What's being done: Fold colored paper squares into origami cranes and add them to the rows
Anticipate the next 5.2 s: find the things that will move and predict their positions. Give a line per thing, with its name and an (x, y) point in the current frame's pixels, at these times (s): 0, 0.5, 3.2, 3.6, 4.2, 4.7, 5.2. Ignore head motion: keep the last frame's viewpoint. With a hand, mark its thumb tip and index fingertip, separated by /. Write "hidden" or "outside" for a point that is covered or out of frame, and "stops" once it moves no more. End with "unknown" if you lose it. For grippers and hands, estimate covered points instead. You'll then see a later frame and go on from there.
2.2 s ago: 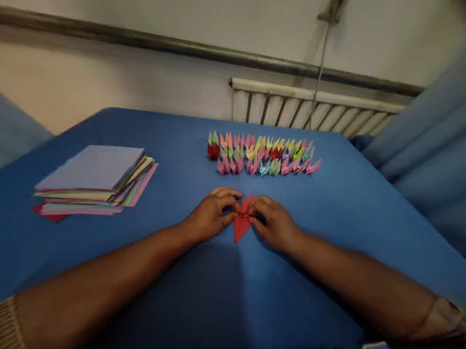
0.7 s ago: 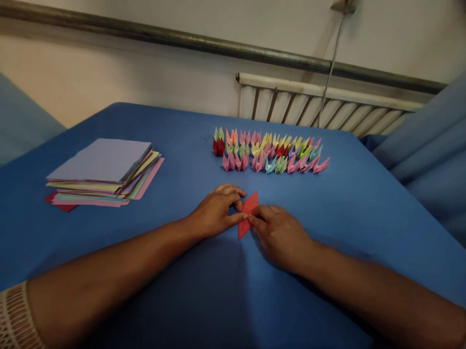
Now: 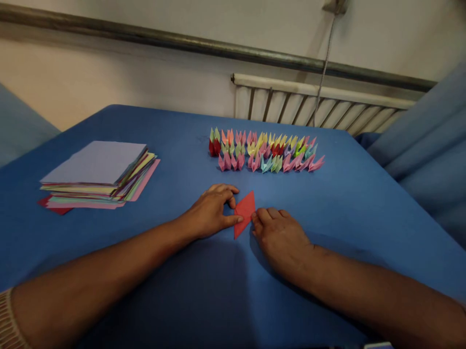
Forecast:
red folded origami paper: (245, 213) (244, 213) (229, 185) (237, 190) (235, 191) (231, 188) (230, 185)
left hand: (242, 220)/(236, 209) (234, 222)/(244, 220) (231, 186)/(230, 180) (235, 184)/(235, 185) (241, 193)/(242, 192) (229, 186)/(232, 182) (228, 184)/(231, 179)
right hand: (258, 230)/(255, 228) (257, 230)/(254, 231) (248, 276)/(247, 247) (243, 190)/(245, 199) (247, 186)/(246, 198) (241, 200)/(244, 190) (246, 193)/(244, 190)

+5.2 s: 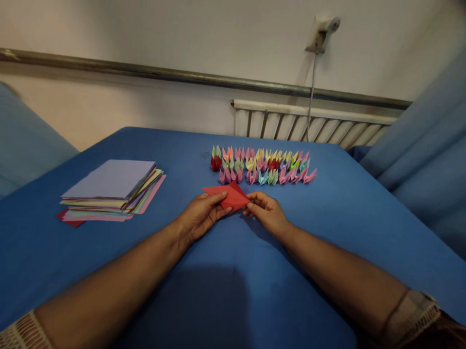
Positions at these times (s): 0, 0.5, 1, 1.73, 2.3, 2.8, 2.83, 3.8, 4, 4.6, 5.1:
red folded origami paper: (231, 197) (235, 200) (241, 213) (238, 213) (238, 218) (236, 219) (237, 219) (222, 197) (225, 200) (246, 198) (243, 205)
left hand: (229, 196)/(232, 192) (232, 199)/(235, 195) (244, 209)/(246, 213) (241, 205)/(241, 210) (239, 207)/(241, 214) (239, 200)/(239, 209) (239, 201)/(239, 209) (227, 191)/(223, 191) (231, 194)/(227, 193) (230, 192)/(241, 199) (237, 199)/(240, 201)
right hand: (245, 205)/(243, 202) (242, 208)/(244, 200) (241, 207)/(247, 203) (249, 199)/(248, 208) (242, 205)/(249, 210) (241, 209)/(249, 211) (241, 208)/(249, 211) (240, 213)/(244, 212) (243, 205)/(245, 213) (253, 193)/(256, 199) (250, 197)/(253, 202)

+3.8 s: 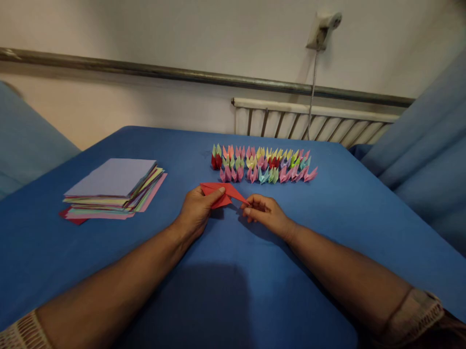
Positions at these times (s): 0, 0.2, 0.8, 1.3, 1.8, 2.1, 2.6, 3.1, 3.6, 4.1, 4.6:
red folded origami paper: (223, 195) (226, 198) (247, 196) (244, 204) (244, 208) (250, 199) (246, 200) (250, 200) (249, 202) (245, 210) (245, 220)
left hand: (227, 189)/(223, 189) (231, 192)/(227, 191) (230, 190)/(241, 197) (238, 197)/(241, 199) (241, 201)/(240, 201) (241, 202)/(243, 201) (245, 203)/(240, 203) (241, 198)/(238, 203) (246, 210)/(242, 209) (246, 206)/(239, 202) (245, 205)/(244, 203)
right hand: (241, 211)/(244, 211) (243, 203)/(246, 211) (254, 191)/(257, 197) (250, 195)/(253, 200) (249, 197)/(254, 202) (256, 191)/(259, 198) (252, 196)/(255, 202) (252, 195)/(256, 202) (245, 201)/(247, 202) (247, 199)/(250, 209) (241, 210)/(240, 213)

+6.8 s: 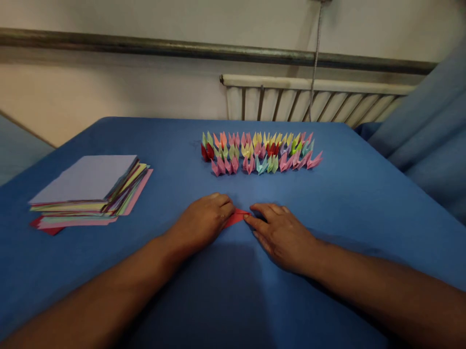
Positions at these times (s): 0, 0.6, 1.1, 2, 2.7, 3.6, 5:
red folded origami paper: (236, 216) (235, 217) (235, 216) (220, 219) stops
left hand: (232, 216)/(230, 219) (233, 217)/(231, 220) (232, 218)/(235, 219) (219, 229)/(227, 214) (222, 228)/(229, 223) (216, 224)/(227, 222) (222, 227)/(232, 224)
right hand: (255, 231)/(243, 218) (250, 236)/(243, 214) (253, 232)/(247, 211) (231, 225)/(226, 210) (235, 224)/(231, 225) (237, 234)/(227, 227) (236, 235)/(226, 227)

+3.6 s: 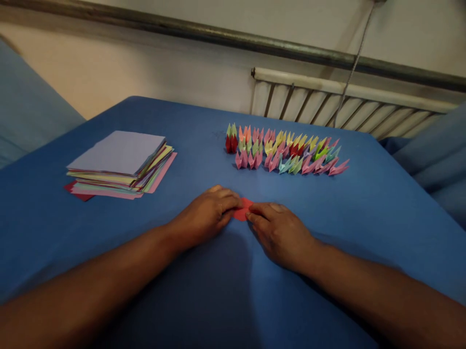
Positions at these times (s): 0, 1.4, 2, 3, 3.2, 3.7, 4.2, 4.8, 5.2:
red folded origami paper: (242, 208) (242, 209) (244, 208) (242, 208) (242, 208) (246, 209) (243, 208) (242, 208) (239, 197)
left hand: (235, 213)/(245, 212) (241, 216)/(250, 215) (240, 215)/(246, 216) (239, 204)/(239, 205) (236, 203)/(235, 205) (240, 208)/(238, 205) (245, 207)/(244, 199) (243, 209)/(241, 202) (234, 198)/(236, 197)
right hand: (255, 225)/(244, 218) (253, 227)/(243, 217) (254, 230)/(241, 219) (251, 225)/(243, 204) (252, 225)/(244, 204) (252, 229)/(255, 204) (247, 205)/(251, 199) (247, 208)/(248, 207) (248, 199)/(244, 200)

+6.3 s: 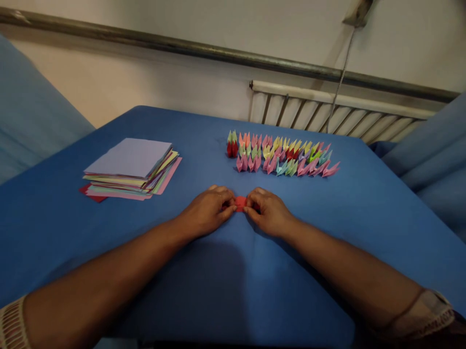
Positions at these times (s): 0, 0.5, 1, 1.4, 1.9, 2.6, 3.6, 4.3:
left hand: (236, 208)/(233, 211) (234, 211)/(243, 211) (240, 205)/(242, 196) (240, 204)/(238, 197) (240, 203)/(239, 195) (238, 204)/(240, 204) (239, 209)/(244, 211) (239, 203)/(236, 207)
right hand: (247, 207)/(249, 211) (248, 217)/(246, 218) (247, 219)/(237, 216) (247, 219)/(239, 216) (248, 218)/(238, 213) (247, 223)/(236, 215) (246, 210)/(243, 210) (244, 204)/(246, 204)

